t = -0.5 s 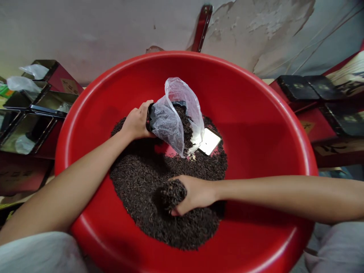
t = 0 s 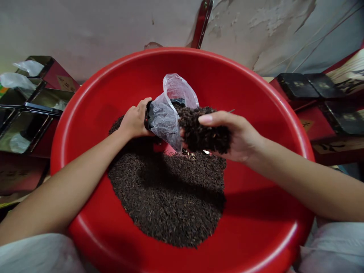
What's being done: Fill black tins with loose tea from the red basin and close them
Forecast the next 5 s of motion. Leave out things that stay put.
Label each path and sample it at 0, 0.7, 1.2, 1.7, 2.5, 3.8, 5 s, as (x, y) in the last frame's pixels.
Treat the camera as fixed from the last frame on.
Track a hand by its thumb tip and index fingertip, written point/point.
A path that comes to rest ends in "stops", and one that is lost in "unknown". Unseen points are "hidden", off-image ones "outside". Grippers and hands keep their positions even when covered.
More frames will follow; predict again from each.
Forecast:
black and red tea tin: (160, 121) (160, 118) (160, 115) (166, 116) (173, 126) stops
clear plastic liner bag: (172, 111) (175, 108) (173, 105) (175, 94) (180, 96) stops
left hand: (156, 132)/(153, 99) (158, 130)/(150, 97) (158, 126)/(149, 94) (162, 127)/(150, 95) (164, 132)/(155, 103) (163, 155)/(152, 147) unknown
right hand: (196, 121)/(181, 130) (190, 104)/(182, 100) (185, 123)/(191, 129) (194, 92)/(192, 113) (174, 160)/(181, 143) (179, 213)/(166, 174) (194, 94)/(197, 82)

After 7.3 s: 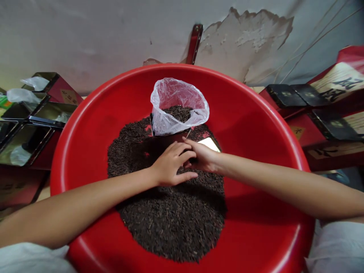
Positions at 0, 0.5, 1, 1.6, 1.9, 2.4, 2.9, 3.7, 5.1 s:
clear plastic liner bag: (179, 107) (179, 107) (179, 107) (177, 103) (182, 106) (181, 106) (156, 107) (173, 111) (176, 113)
left hand: (196, 173)/(194, 157) (161, 120)/(157, 113) (165, 118)/(160, 101) (134, 99)/(136, 101) (136, 96)/(136, 90) (170, 143)/(164, 111) (156, 142)/(162, 128) (165, 128)/(167, 119) (179, 143)/(177, 146)
right hand: (180, 136)/(180, 148) (198, 83)/(215, 106) (186, 88)/(189, 77) (206, 84)/(204, 88) (210, 88)/(209, 90) (201, 81)/(198, 94) (186, 144)/(172, 110) (175, 146)/(172, 109) (191, 128)/(188, 135)

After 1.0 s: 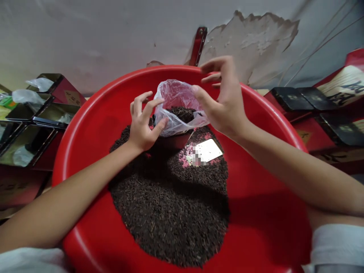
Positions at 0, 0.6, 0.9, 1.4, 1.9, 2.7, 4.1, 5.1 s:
black and red tea tin: (174, 138) (174, 138) (174, 138) (180, 140) (171, 138) (173, 141) (173, 147) (173, 147)
clear plastic liner bag: (180, 108) (181, 105) (186, 108) (185, 108) (160, 110) (177, 114) (181, 117) (179, 123)
left hand: (169, 121)/(164, 103) (138, 102)/(140, 103) (140, 98)/(140, 92) (173, 146)/(167, 114) (159, 145)/(164, 130) (168, 131)/(170, 122) (184, 148)/(181, 150) (196, 166)/(193, 167)
right hand: (192, 91)/(195, 79) (211, 87)/(208, 91) (215, 91)/(214, 93) (206, 84)/(202, 97) (190, 148)/(176, 113) (179, 150)/(175, 112) (197, 132)/(192, 139) unknown

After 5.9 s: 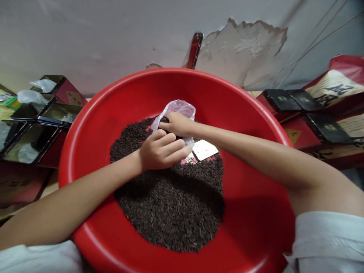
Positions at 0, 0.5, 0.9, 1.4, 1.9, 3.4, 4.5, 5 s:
clear plastic liner bag: (175, 120) (178, 127) (175, 128) (177, 117) (177, 121) (175, 127) (175, 134) (175, 132)
left hand: (186, 149)/(189, 152) (148, 107)/(151, 104) (156, 151)/(161, 120) (168, 127)/(171, 121) (174, 134)/(169, 121) (170, 135)/(174, 136) (173, 126)/(172, 127) (182, 150)/(186, 123)
right hand: (157, 123)/(163, 129) (180, 163)/(185, 169) (187, 161)/(196, 152) (174, 133)/(174, 120) (174, 130)/(173, 123) (177, 126)/(170, 129) (177, 126)/(183, 121) (183, 124)/(182, 128)

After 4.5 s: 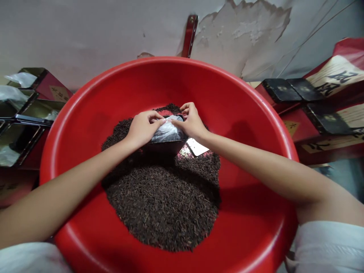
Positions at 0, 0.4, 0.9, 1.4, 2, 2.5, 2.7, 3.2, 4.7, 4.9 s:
clear plastic liner bag: (168, 130) (167, 128) (174, 129) (173, 128) (173, 130) (159, 132) hidden hidden hidden hidden
black tin lid with shiny underside: (197, 146) (197, 146) (202, 149) (200, 139) (197, 119) (166, 126) (171, 129) (162, 131) (166, 129) (166, 129)
left hand: (165, 121)/(164, 123) (176, 146)/(179, 118) (175, 146)/(172, 121) (174, 144)/(175, 120) (170, 123)/(171, 121) (155, 115)/(159, 116) (157, 116)/(156, 112) (161, 119)/(163, 114) (155, 113)/(155, 123) (153, 112)/(154, 123)
right hand: (170, 120)/(176, 115) (176, 118)/(176, 123) (195, 142)/(192, 138) unknown

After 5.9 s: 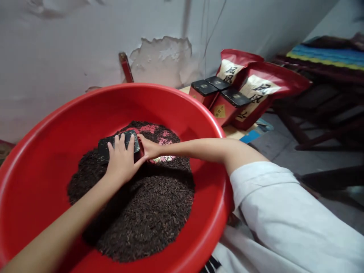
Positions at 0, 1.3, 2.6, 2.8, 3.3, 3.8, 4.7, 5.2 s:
black and red tea tin: (121, 152) (227, 124) (223, 108) stops
black tin lid with shiny underside: (119, 144) (228, 116) (219, 98) (219, 102) stops
black and red tea tin: outside outside outside outside outside outside hidden (108, 154)
left hand: (143, 153)/(131, 136) (246, 127)/(250, 119) (243, 107)/(250, 100) (247, 114)/(251, 108) (77, 208)/(87, 197) outside unknown

